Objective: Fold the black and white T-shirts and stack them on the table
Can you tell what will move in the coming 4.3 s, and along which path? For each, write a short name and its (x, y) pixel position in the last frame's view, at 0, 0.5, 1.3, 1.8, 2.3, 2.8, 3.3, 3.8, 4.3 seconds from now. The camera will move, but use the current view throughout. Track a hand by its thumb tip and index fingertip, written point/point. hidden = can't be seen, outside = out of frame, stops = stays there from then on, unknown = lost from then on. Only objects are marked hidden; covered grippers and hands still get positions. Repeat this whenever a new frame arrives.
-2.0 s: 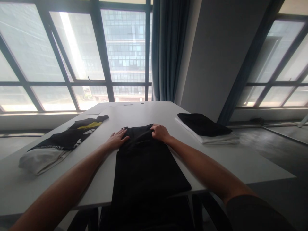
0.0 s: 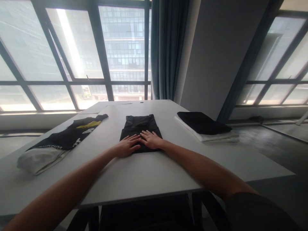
plain black T-shirt: (141, 132) (141, 133) (140, 130) (135, 136) (133, 136) (132, 133) stops
left hand: (140, 146)/(143, 139) (122, 137)/(126, 135) (122, 127)/(123, 128) (121, 133)/(122, 130) (118, 138)/(120, 134) (137, 140)/(137, 134) (125, 137)/(125, 132) (140, 142)/(140, 136) (118, 133)/(115, 129)
right hand: (139, 139)/(139, 133) (158, 131)/(155, 127) (155, 126)/(154, 126) (150, 132)/(148, 127) (149, 133)/(147, 128) (143, 134)/(142, 130) (139, 140)/(138, 138) (141, 138)/(139, 133) (144, 132)/(148, 134)

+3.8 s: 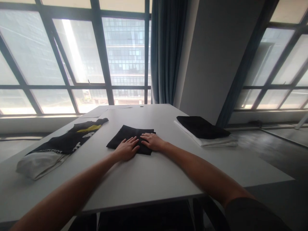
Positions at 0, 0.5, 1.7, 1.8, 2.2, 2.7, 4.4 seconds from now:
plain black T-shirt: (132, 137) (132, 136) (144, 138) (145, 138) (152, 134) (165, 128) (152, 113)
left hand: (140, 147)/(140, 140) (118, 137)/(116, 133) (140, 152)/(143, 147) (140, 152)/(144, 148) (131, 144)/(131, 139) unknown
right hand: (141, 142)/(139, 137) (144, 136)/(148, 138) (154, 138)/(159, 135) (154, 136)/(157, 134) (162, 135)/(164, 131) (178, 120)/(178, 115) (165, 111)/(166, 110)

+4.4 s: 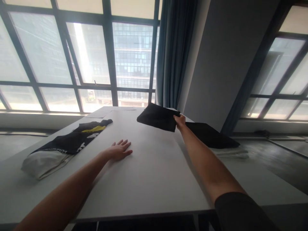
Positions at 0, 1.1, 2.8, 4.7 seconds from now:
plain black T-shirt: (158, 117) (163, 123) (177, 119) (177, 119)
black T-shirt with yellow and white print: (76, 137) (76, 137) (77, 135) (143, 136)
left hand: (133, 151)/(132, 143) (133, 151)/(131, 142) (104, 134)/(99, 132) unknown
right hand: (171, 116)/(172, 115) (159, 132)/(160, 128) (165, 132)/(167, 133) (166, 130)/(165, 132)

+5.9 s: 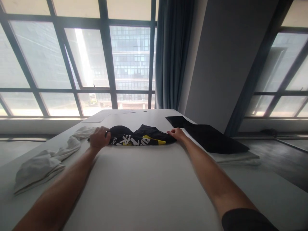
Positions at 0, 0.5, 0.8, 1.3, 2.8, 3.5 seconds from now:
black T-shirt with yellow and white print: (139, 137) (136, 137) (136, 135) (140, 143) (139, 145) (138, 144)
left hand: (108, 133)/(108, 131) (122, 140)/(121, 139) (119, 141)/(120, 139) (114, 150)/(115, 148) (108, 145)/(102, 141) (110, 150)/(107, 143)
right hand: (167, 132)/(170, 135) (166, 136)/(166, 136) (174, 137)/(175, 134) (175, 144)/(179, 143) (172, 140)/(175, 138) (157, 144)/(158, 139)

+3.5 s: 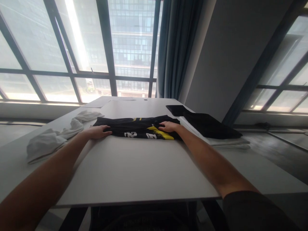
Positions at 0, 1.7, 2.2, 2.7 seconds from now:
right hand: (157, 129)/(158, 125) (160, 123)/(160, 120) stops

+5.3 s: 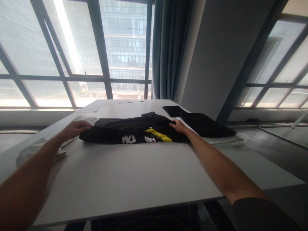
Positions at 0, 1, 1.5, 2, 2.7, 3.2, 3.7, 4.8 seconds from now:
right hand: (169, 124)/(169, 122) (166, 127)/(166, 122) (167, 127)/(167, 124) (168, 126)/(169, 121) (167, 128)/(167, 124) (167, 126)/(169, 121) (162, 121)/(164, 121) (155, 122)/(156, 120)

